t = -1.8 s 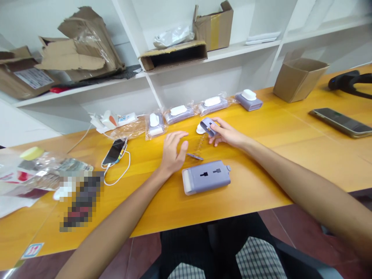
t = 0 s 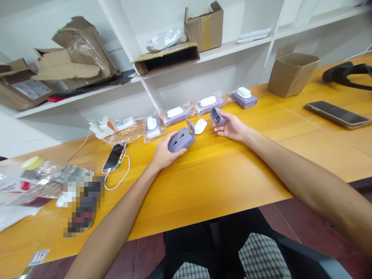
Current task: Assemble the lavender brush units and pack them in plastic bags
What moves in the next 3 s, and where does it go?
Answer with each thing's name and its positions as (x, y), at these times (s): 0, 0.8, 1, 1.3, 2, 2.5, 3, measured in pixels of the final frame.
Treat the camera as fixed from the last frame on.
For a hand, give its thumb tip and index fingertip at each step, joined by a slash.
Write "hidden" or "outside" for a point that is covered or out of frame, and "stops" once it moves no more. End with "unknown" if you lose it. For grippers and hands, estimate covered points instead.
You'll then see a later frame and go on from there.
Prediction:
lavender brush body with two dark slots: (181, 140) (189, 145) stops
small lavender brush cap: (217, 117) (207, 129) (205, 132) stops
left hand: (187, 150)/(179, 132) (192, 155)/(187, 137) stops
right hand: (219, 114)/(215, 119) (206, 128)/(207, 126) (202, 133)/(204, 131) (200, 133)/(203, 135) (200, 134)/(203, 136) (204, 130)/(205, 133) (203, 132)/(204, 135)

